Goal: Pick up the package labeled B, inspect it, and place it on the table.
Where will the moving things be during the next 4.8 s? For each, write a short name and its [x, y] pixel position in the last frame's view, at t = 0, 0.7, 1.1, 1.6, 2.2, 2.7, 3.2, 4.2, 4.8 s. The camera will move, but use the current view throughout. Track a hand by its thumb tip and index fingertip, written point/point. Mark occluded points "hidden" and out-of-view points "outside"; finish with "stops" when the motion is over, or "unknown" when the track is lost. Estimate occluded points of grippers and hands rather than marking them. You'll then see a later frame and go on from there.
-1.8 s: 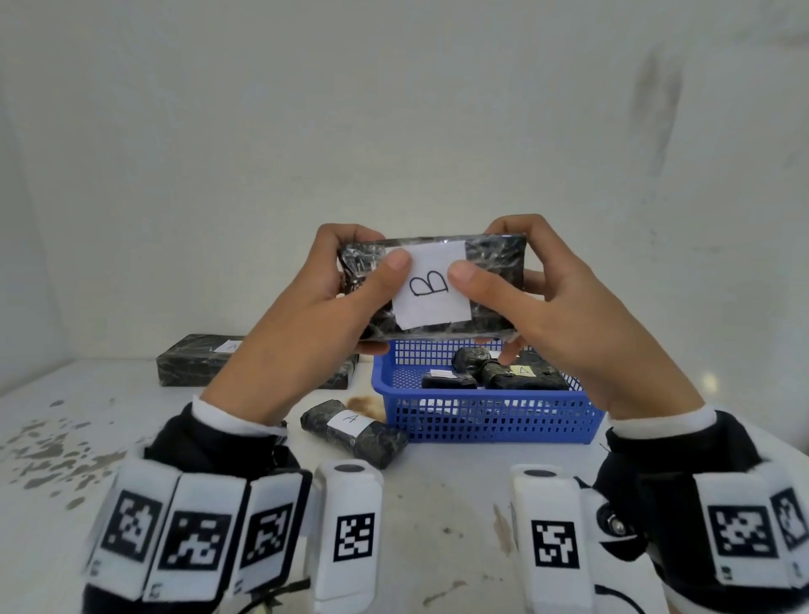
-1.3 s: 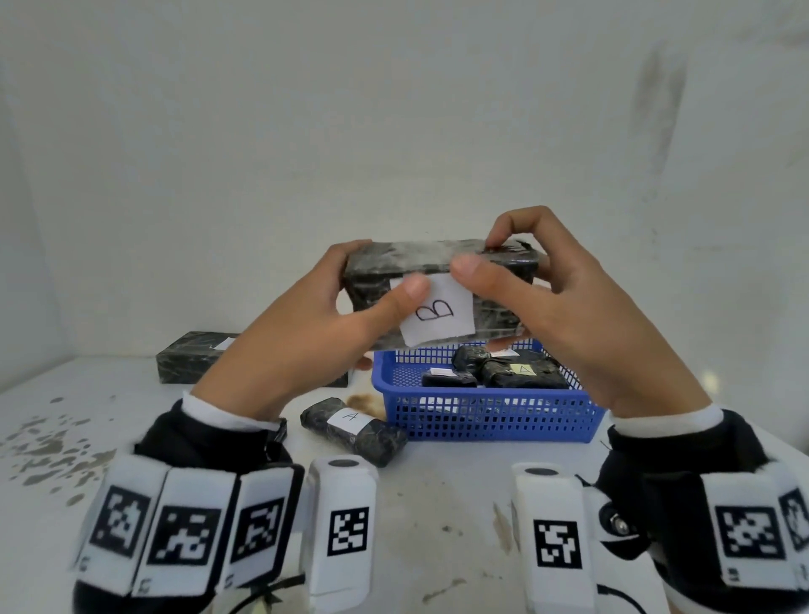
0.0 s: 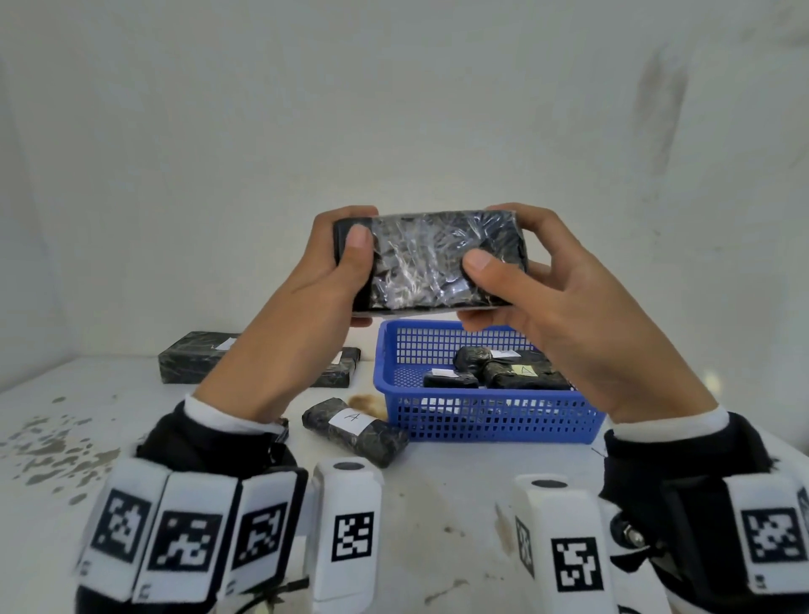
black wrapped package labeled B: [430, 262] [442, 284] [436, 279] [420, 260] [427, 271] [426, 270] [434, 286] [440, 245] [436, 249]
left hand: [369, 216]/[394, 210] [420, 244]/[406, 235] [430, 262]/[390, 219] [412, 263]/[362, 182] [402, 250]/[380, 215] [385, 243]/[372, 225] [424, 234]/[385, 234] [417, 245]/[376, 179] [397, 235]/[378, 193]
right hand: [458, 252]/[474, 217] [465, 249]/[482, 241] [450, 278]/[482, 228] [450, 247]/[477, 180] [434, 270]/[460, 226] [469, 235]/[459, 226] [455, 235]/[463, 238] [470, 252]/[481, 181] [479, 245]/[473, 196]

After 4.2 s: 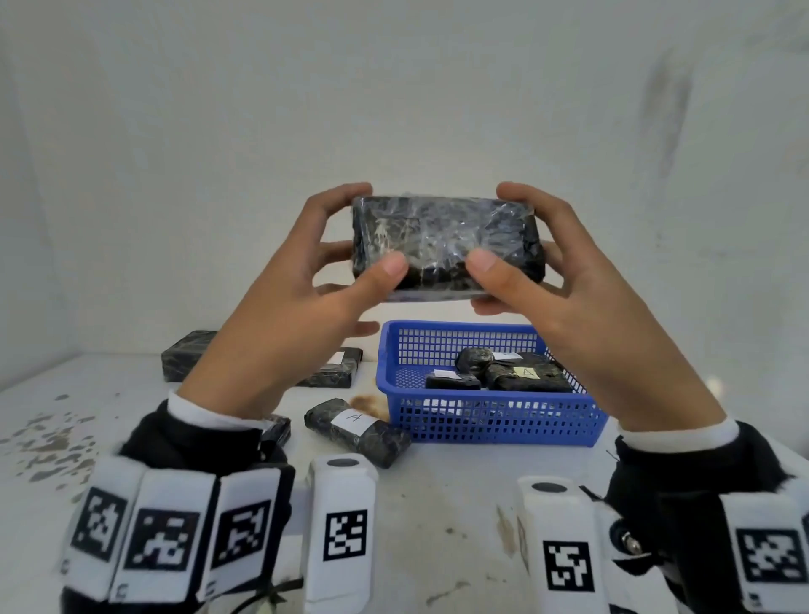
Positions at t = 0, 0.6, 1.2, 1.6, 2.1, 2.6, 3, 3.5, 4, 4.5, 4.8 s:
black wrapped package labeled B: [446, 247] [442, 251] [440, 262] [430, 271] [443, 283] [438, 258] [429, 253] [435, 259] [439, 259] [449, 278] [435, 280]
left hand: [424, 247]/[383, 181] [404, 237]/[385, 195] [446, 277]/[392, 195] [392, 245]/[381, 222] [440, 255]/[399, 225] [417, 237]/[379, 197] [416, 263]/[368, 186] [373, 237]/[385, 201] [416, 262]/[391, 190] [441, 255]/[398, 227] [400, 225]/[381, 236]
right hand: [477, 254]/[488, 184] [486, 248]/[480, 199] [450, 278]/[478, 210] [490, 250]/[469, 220] [466, 247]/[482, 234] [452, 269]/[492, 183] [476, 253]/[489, 196] [498, 234]/[489, 222] [465, 267]/[487, 210] [462, 253]/[473, 236] [483, 244]/[460, 234]

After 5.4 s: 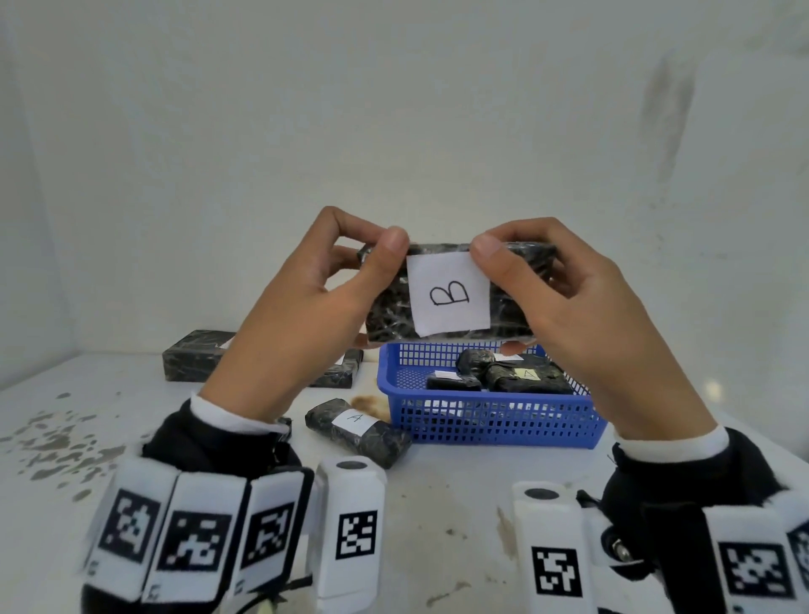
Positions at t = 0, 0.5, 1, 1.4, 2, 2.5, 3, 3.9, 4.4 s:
black wrapped package labeled B: [455, 291] [447, 258] [451, 260] [447, 258] [451, 280] [426, 282] [438, 292] [455, 288] [439, 295]
left hand: [435, 221]/[402, 242] [406, 261]/[398, 211] [433, 266]/[399, 219] [437, 256]/[407, 208] [403, 215]/[410, 228] [418, 226]/[418, 227] [411, 256]/[418, 236] [433, 260]/[435, 234] [414, 233]/[411, 242]
right hand: [480, 235]/[479, 236] [475, 256]/[503, 197] [464, 271]/[492, 218] [467, 259]/[495, 211] [483, 247]/[490, 245] [448, 285]/[431, 228] [455, 252]/[426, 252] [454, 285]/[448, 250] [451, 260]/[440, 239]

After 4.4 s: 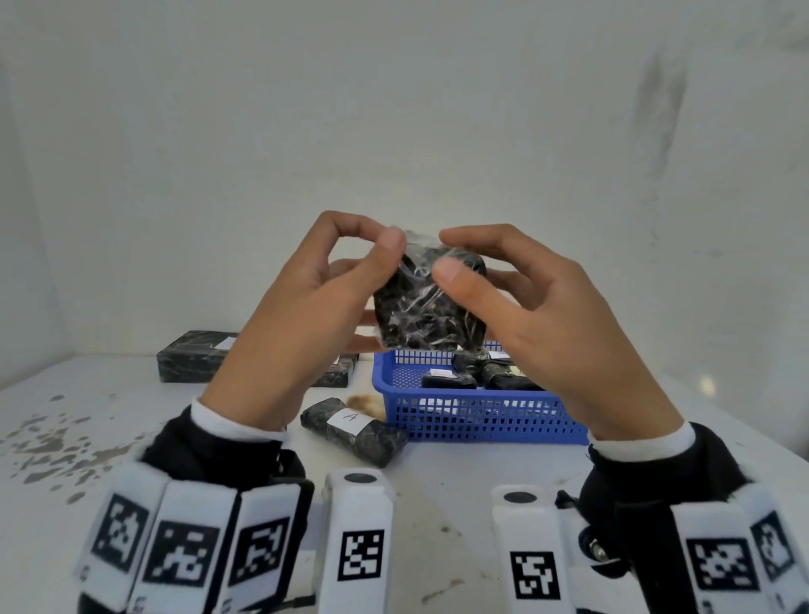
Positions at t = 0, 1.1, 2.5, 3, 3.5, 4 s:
black wrapped package labeled B: [430, 294] [431, 287] [436, 276] [429, 266] [436, 268] [434, 303]
left hand: [404, 233]/[402, 241] [424, 263]/[407, 198] [418, 264]/[430, 234] [410, 278]/[382, 226] [416, 264]/[400, 215] [416, 264]/[404, 212]
right hand: [441, 259]/[430, 238] [456, 265]/[479, 189] [443, 270]/[462, 217] [442, 263]/[463, 224] [431, 291]/[479, 174] [449, 279]/[457, 215]

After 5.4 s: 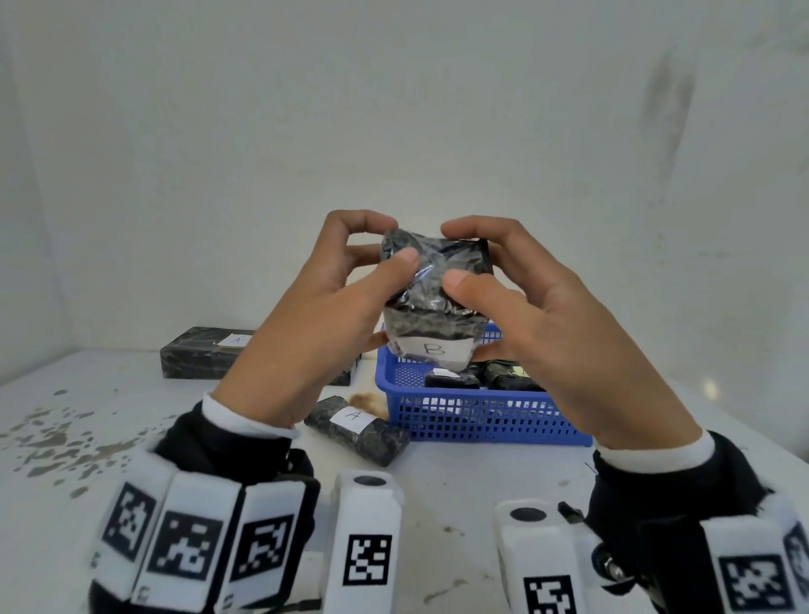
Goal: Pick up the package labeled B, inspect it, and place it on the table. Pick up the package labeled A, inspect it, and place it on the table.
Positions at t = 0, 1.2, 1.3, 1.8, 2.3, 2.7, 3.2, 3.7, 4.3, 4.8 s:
black wrapped package labeled B: [436, 296] [419, 254] [417, 257] [402, 265] [283, 311] [282, 368] [312, 378] [311, 374] [328, 371] [328, 371]
slim black wrapped package labeled A: [356, 428] [356, 428] [356, 428] [356, 428] [356, 428] [354, 423] [365, 425] [357, 451] [427, 278] [440, 236]
left hand: [415, 252]/[410, 224] [430, 257]/[365, 216] [429, 249]/[369, 222] [400, 299]/[346, 212] [280, 322]/[252, 268] [277, 374]/[247, 342] [298, 379]/[279, 352] [294, 354]/[287, 355] [374, 241]/[371, 226] [404, 242]/[373, 202]
right hand: [442, 267]/[438, 227] [474, 272]/[489, 187] [477, 279]/[488, 190] [457, 259]/[473, 211] [336, 399]/[341, 370] [366, 452]/[367, 409] [352, 463]/[372, 427] [374, 490]/[378, 439] [478, 311]/[470, 250] [506, 264]/[498, 189]

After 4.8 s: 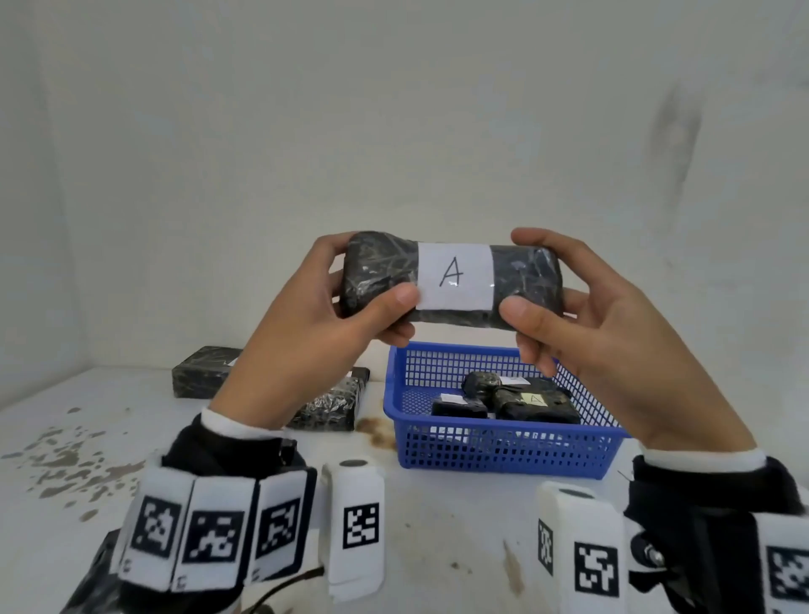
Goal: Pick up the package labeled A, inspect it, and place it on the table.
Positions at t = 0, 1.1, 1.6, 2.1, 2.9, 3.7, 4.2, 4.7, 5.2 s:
slim black wrapped package labeled A: [451, 280] [461, 292] [460, 303] [457, 302] [459, 293] [458, 290] [451, 283] [463, 292] [454, 293]
left hand: [417, 288]/[387, 243] [442, 287]/[406, 255] [388, 260]/[409, 263] [446, 279]/[402, 261] [419, 259]/[409, 276] [464, 307]/[395, 234] [408, 271]/[392, 248] [448, 294]/[404, 251] [439, 280]/[407, 272]
right hand: [516, 311]/[509, 233] [497, 305]/[508, 246] [529, 274]/[511, 268] [494, 287]/[510, 267] [505, 261]/[494, 280] [493, 290]/[516, 216] [517, 274]/[518, 215] [521, 257]/[511, 259] [476, 298]/[505, 244]

